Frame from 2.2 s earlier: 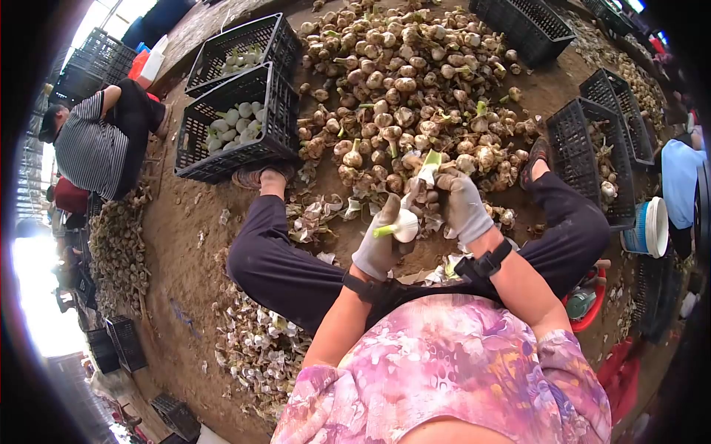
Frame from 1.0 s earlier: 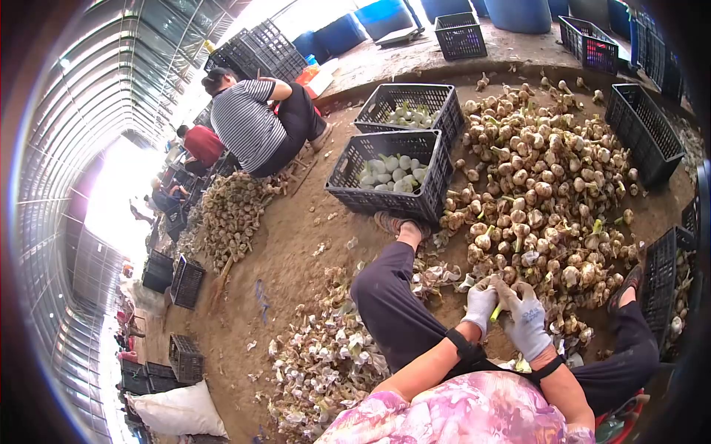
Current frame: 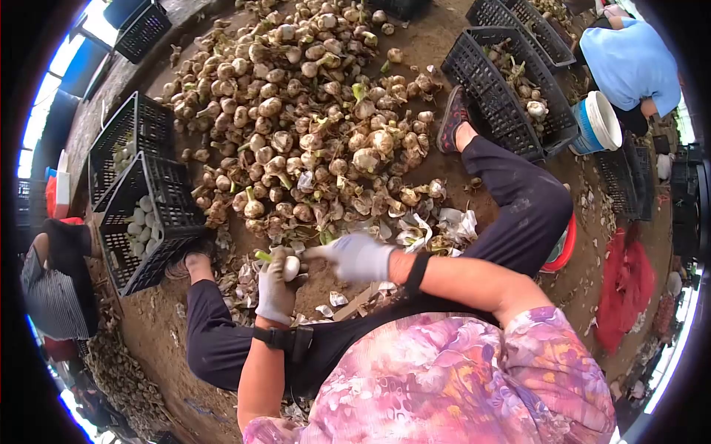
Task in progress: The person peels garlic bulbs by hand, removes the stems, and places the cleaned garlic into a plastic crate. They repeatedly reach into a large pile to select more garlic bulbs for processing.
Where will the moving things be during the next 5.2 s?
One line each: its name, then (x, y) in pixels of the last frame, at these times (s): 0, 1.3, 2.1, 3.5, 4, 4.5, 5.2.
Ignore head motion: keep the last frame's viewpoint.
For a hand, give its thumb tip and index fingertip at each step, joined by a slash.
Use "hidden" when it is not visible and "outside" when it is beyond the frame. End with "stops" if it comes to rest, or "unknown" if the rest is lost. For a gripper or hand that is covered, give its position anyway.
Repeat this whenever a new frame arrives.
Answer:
garlic bulb with green stem: (289, 268) (280, 287) (289, 299) (294, 339) (292, 339) (287, 331) (280, 314)
garlic bulb with thick green stem: hidden (274, 261) (286, 267) (273, 314) (277, 311) (270, 280) (259, 291)
left hand: (277, 249)/(289, 251) (268, 265)/(271, 240) (251, 278)/(276, 249) (274, 325)/(276, 294) (270, 322)/(282, 295) (260, 317)/(259, 280) (239, 297)/(261, 278)
right hand: (343, 268)/(315, 256) (272, 249)/(272, 244) (298, 245)/(289, 241) (294, 310)/(278, 294) (307, 303)/(292, 296) (299, 300)/(293, 299) (346, 291)/(332, 260)

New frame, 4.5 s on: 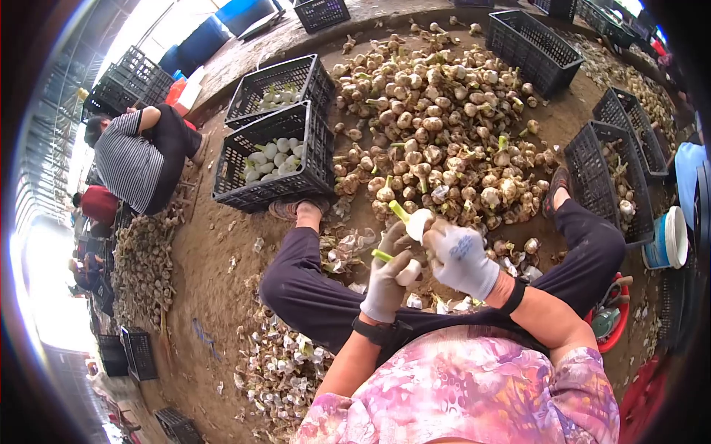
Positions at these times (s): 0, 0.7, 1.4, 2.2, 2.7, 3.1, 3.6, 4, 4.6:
garlic bulb with green stem: (408, 272) (396, 265) (309, 129) hidden hidden hidden hidden hidden hidden
garlic bulb with thick green stem: (421, 224) (390, 239) (296, 115) hidden hidden hidden hidden hidden hidden
garlic bulb with slim stem: hidden hidden hidden hidden hidden (451, 212) (441, 238) (438, 225) (434, 217)
left hand: (399, 246)/(406, 225) (369, 236)/(399, 229) (277, 126)/(302, 118) (502, 260)/(510, 252) unknown
right hand: (432, 251)/(431, 246) (465, 264)/(464, 239) (484, 160)/(483, 161) (590, 138)/(585, 135) unknown

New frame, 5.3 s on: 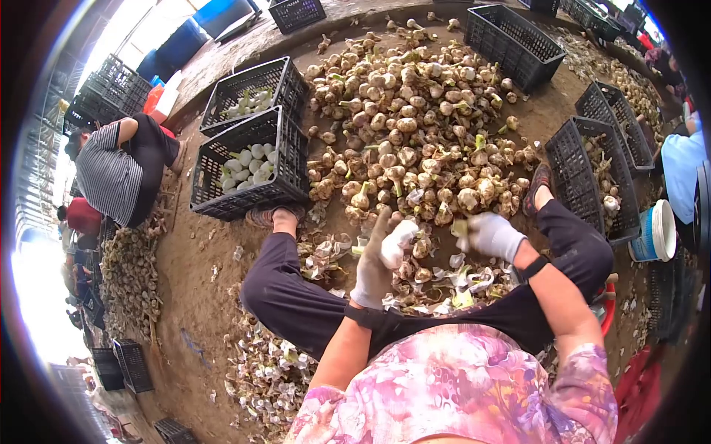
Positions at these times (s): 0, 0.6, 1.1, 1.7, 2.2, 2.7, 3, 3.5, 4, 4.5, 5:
garlic bulb with slim stem: (392, 250) (365, 243) (369, 235) (369, 251) (370, 253) (394, 269) (383, 269) (397, 276) (395, 277) (393, 277) (389, 287)
garlic bulb with short stem: hidden hidden hidden (414, 243) (417, 246) (386, 234) (370, 239) (385, 245) (396, 249) (388, 248) (394, 258)
left hand: (378, 232)/(386, 210) (354, 230)/(377, 211) (356, 231)/(381, 219) (354, 241)/(361, 234) (361, 238)/(361, 231) (394, 241)/(390, 225) (374, 248)/(373, 228) (391, 251)/(386, 234) (404, 255)/(387, 236) (371, 241)/(391, 237) (373, 255)/(397, 245)
right hand: (465, 238)/(461, 226) (422, 262)/(426, 258) (431, 258)/(420, 225) (453, 243)/(456, 235) (416, 244)/(426, 243) (427, 215)/(428, 206) (401, 227)/(398, 225) (405, 238)/(396, 235) (407, 240)/(400, 239) (409, 246)/(405, 236) (424, 242)/(416, 245)

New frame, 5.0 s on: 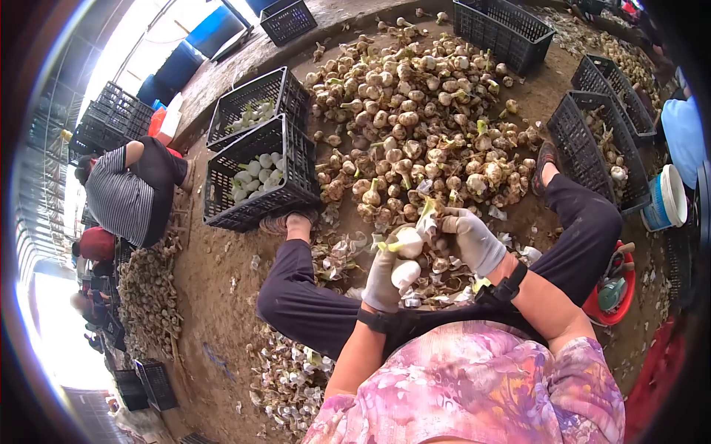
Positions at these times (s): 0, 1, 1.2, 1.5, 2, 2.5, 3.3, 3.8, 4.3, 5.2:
garlic bulb with slim stem: (405, 273) (418, 274) (409, 276) (407, 269) (408, 273) (415, 271) (405, 263) (392, 256) (390, 243) (247, 93)
garlic bulb with short stem: (408, 242) (420, 247) (416, 249) (410, 231) (410, 246) (411, 241) (405, 236) (385, 222) (380, 218) (224, 100)
left hand: (387, 242)/(410, 231) (411, 238)/(426, 241) (402, 235)/(423, 242) (394, 234)/(405, 221) (393, 235)/(414, 226) (404, 236)/(413, 224) (391, 232)/(402, 226) (376, 228)/(391, 222) (368, 226)/(382, 220) (240, 117)/(248, 126)
right hand: (435, 224)/(428, 228) (435, 248)/(437, 241) (433, 239)/(433, 233) (428, 246)/(427, 238) (459, 213)/(456, 215) (422, 244)/(420, 233) (436, 241)/(434, 238) (408, 233)/(414, 219) (427, 183)/(426, 180) (465, 187)/(461, 181)

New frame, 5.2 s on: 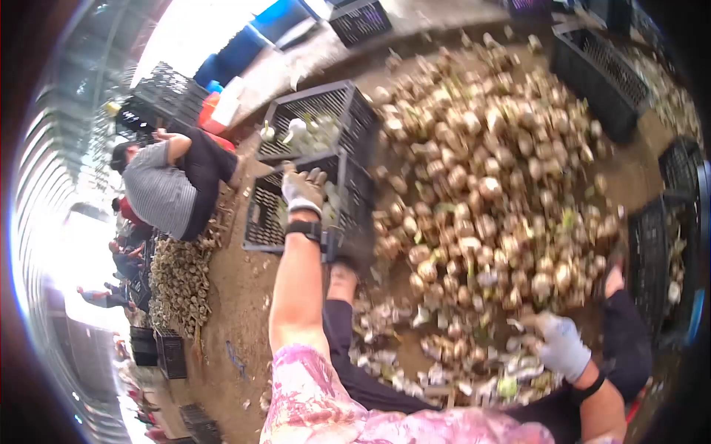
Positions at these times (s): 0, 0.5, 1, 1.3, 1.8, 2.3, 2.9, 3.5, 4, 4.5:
garlic bulb: hidden hidden (474, 327) (452, 361) (456, 370) (466, 378) (483, 370) (461, 372) (451, 376) (463, 394)
left hand: (285, 163)/(297, 167) (478, 359)/(479, 352) (478, 332)/(471, 310) (454, 377)/(452, 343) (474, 389)/(462, 361) (482, 396)/(468, 369) (484, 397)/(473, 373) (453, 376)/(450, 351) (433, 371)/(460, 364) (446, 393)/(474, 375)
right hand: (527, 338)/(526, 326) (535, 319)/(538, 300) (506, 327)/(508, 332) (477, 344)/(466, 342) (469, 366)/(470, 357) (482, 376)/(483, 372) (502, 359)/(494, 359) (479, 384)/(473, 379) (478, 389)/(472, 382) (516, 375)/(504, 364)

